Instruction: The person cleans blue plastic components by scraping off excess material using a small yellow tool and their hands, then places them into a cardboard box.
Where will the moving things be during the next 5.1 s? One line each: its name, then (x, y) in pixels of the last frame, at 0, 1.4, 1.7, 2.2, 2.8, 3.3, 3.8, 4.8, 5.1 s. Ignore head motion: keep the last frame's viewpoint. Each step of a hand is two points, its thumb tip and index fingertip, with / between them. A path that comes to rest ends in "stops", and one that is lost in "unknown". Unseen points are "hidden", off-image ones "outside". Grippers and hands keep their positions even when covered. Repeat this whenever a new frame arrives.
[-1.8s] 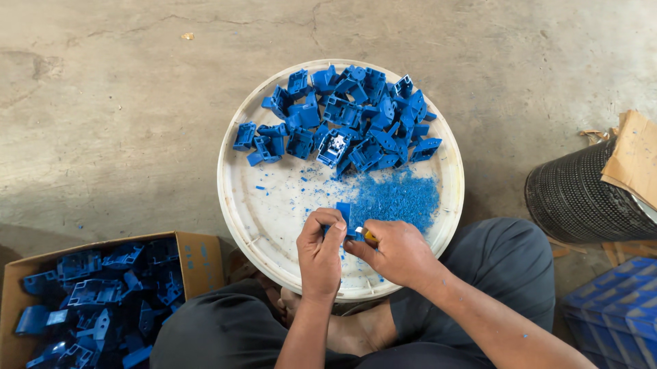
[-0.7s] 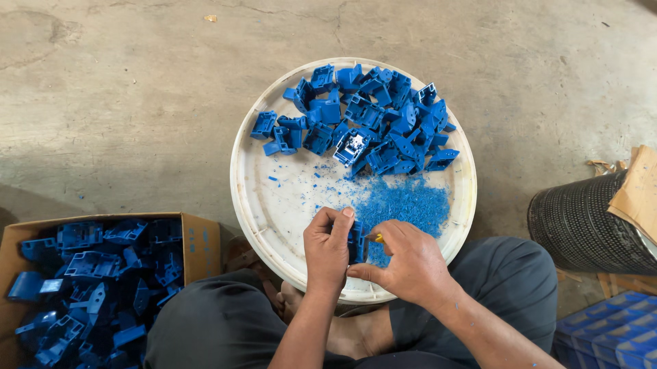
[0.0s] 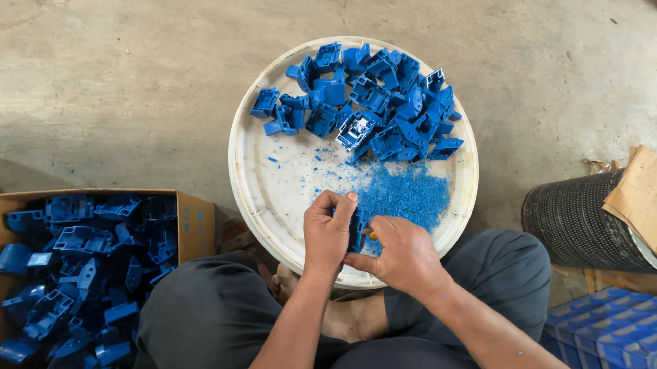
yellow utility knife: (372, 235) (377, 242) (377, 242) (377, 241) (390, 230) (375, 226) (377, 230) (375, 237) (370, 245)
right hand: (343, 263)/(372, 236) (375, 245)/(371, 236) (375, 246)/(373, 236) (372, 245)/(373, 229) (380, 233)/(380, 228) (373, 229)/(377, 229) (349, 274)/(375, 232) (347, 265)/(374, 240) (345, 260)/(372, 245)

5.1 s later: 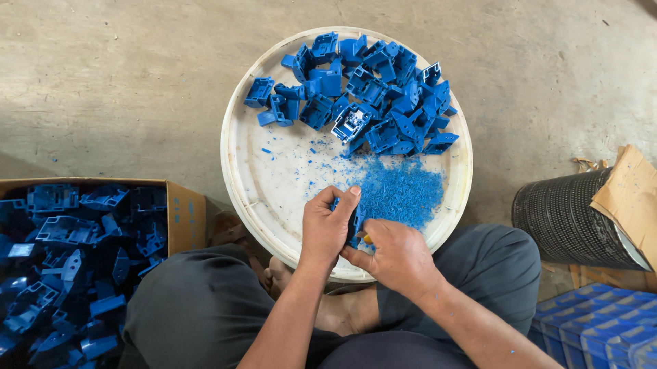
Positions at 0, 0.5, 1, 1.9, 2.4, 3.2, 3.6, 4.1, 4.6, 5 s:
blue plastic component: (355, 224) (354, 224) (354, 225) (352, 224) (347, 212) (353, 212) stops
left hand: (356, 189)/(351, 211) (354, 189)/(350, 211) (354, 188)/(350, 211) (349, 186)/(347, 208) (326, 179)/(334, 199) (331, 180)/(336, 204) (331, 181)/(337, 204) (332, 182)/(338, 203) (333, 184)/(340, 201) (332, 183)/(338, 207)
right hand: (341, 252)/(368, 239) (343, 252)/(374, 246) (342, 254)/(377, 243) (342, 253)/(378, 245) (349, 236)/(374, 239) (352, 239)/(373, 235) (346, 244)/(369, 230) stops

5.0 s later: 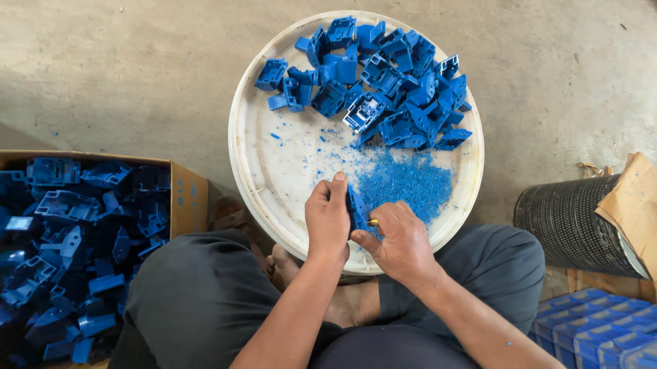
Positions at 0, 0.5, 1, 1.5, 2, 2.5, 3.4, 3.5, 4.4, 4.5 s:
yellow utility knife: (374, 221) (373, 240) (388, 224) (391, 208) (377, 216) (391, 231) (382, 230) (382, 232) (388, 225) (389, 224)
left hand: (339, 174)/(344, 199) (347, 175)/(347, 199) (349, 173)/(351, 195) (358, 177)/(356, 197) (357, 177)/(355, 196) (354, 177)/(357, 194) (345, 172)/(355, 196) (344, 172)/(355, 196) (354, 179)/(356, 176) (356, 182)/(356, 172)
right hand: (350, 238)/(374, 226) (352, 248)/(381, 251) (367, 229)/(375, 223) (398, 204)/(392, 205) (375, 218)/(387, 219) (367, 241)/(374, 204) (357, 244)/(384, 235) (359, 245)/(384, 237) (361, 237)/(371, 210) (361, 235)/(371, 209)

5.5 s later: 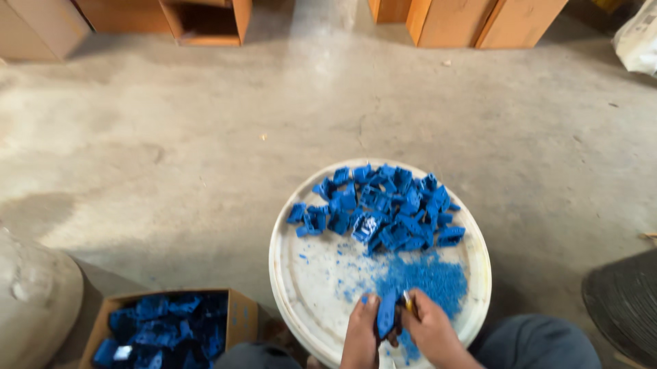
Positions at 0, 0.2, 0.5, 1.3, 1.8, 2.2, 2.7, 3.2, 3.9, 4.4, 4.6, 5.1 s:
blue plastic component: (388, 315) (370, 311) (355, 311) (356, 311) (355, 309) (354, 313) (352, 307) (360, 302) (360, 307) stops
yellow utility knife: (409, 304) (411, 311) (425, 332) (371, 326) (370, 334) (368, 342) (363, 330) (386, 319) (373, 329) (376, 321) (372, 320) (370, 326)
left hand: (372, 298)/(386, 306) (357, 289)/(367, 298) (346, 295)/(350, 294) (353, 297)/(348, 298) (351, 296)/(345, 296) (349, 298)/(344, 297) (346, 293)/(343, 290) (351, 290)/(354, 283) (354, 293)/(349, 295) (347, 289)/(346, 291) stops
right hand: (398, 312)/(399, 310) (402, 315)/(399, 307) (420, 342)/(413, 336) (377, 338)/(370, 324) (374, 345)/(364, 326) (373, 356)/(367, 343) (372, 340)/(361, 327) (391, 325)/(379, 313) (378, 341)/(370, 328) (384, 335)/(374, 315) (380, 337)/(373, 313) (380, 340)/(373, 318)

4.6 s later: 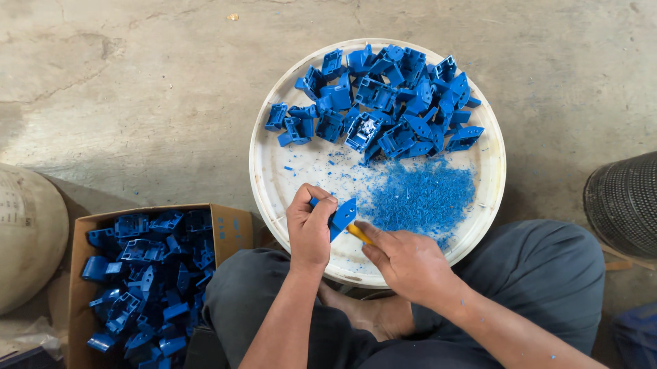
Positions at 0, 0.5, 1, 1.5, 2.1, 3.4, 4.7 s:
blue plastic component: (341, 216) (339, 218) (339, 218) (342, 222) (345, 212) (357, 242) (354, 232)
yellow utility knife: (358, 233) (357, 238) (359, 235) (362, 236) (370, 226) (376, 251) (372, 242)
left hand: (331, 202)/(329, 205) (328, 202)/(326, 205) (328, 205)/(326, 206) (333, 207)/(329, 210) (338, 200)/(337, 190) (371, 271)/(372, 236) (381, 255)/(370, 226)
right hand: (366, 250)/(359, 224) (366, 253)/(360, 229) (368, 248)/(362, 230) (369, 249)/(363, 234) (382, 235)/(365, 229) (387, 258)/(382, 244) (382, 254)/(380, 234)

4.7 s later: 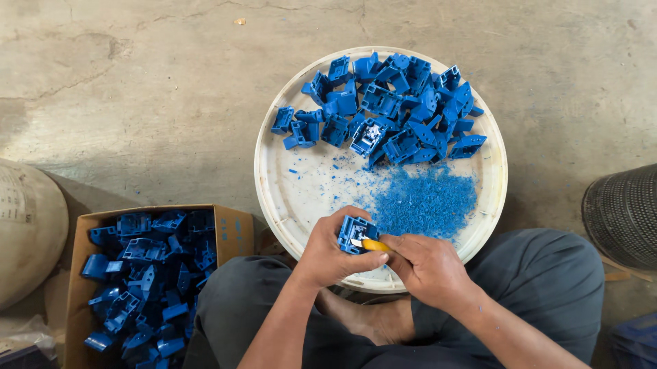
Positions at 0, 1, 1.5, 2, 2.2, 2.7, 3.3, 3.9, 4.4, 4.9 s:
left hand: (383, 258)/(372, 229) (379, 257)/(366, 221) (377, 259)/(368, 225) (378, 253)/(366, 223) (379, 250)/(364, 222) (368, 241)/(361, 214) (366, 246)/(367, 219) stops
right hand: (384, 257)/(382, 237) (387, 251)/(382, 236) (385, 252)/(381, 237) (381, 251)/(378, 235) (381, 250)/(378, 232) (387, 240)/(381, 236) stops

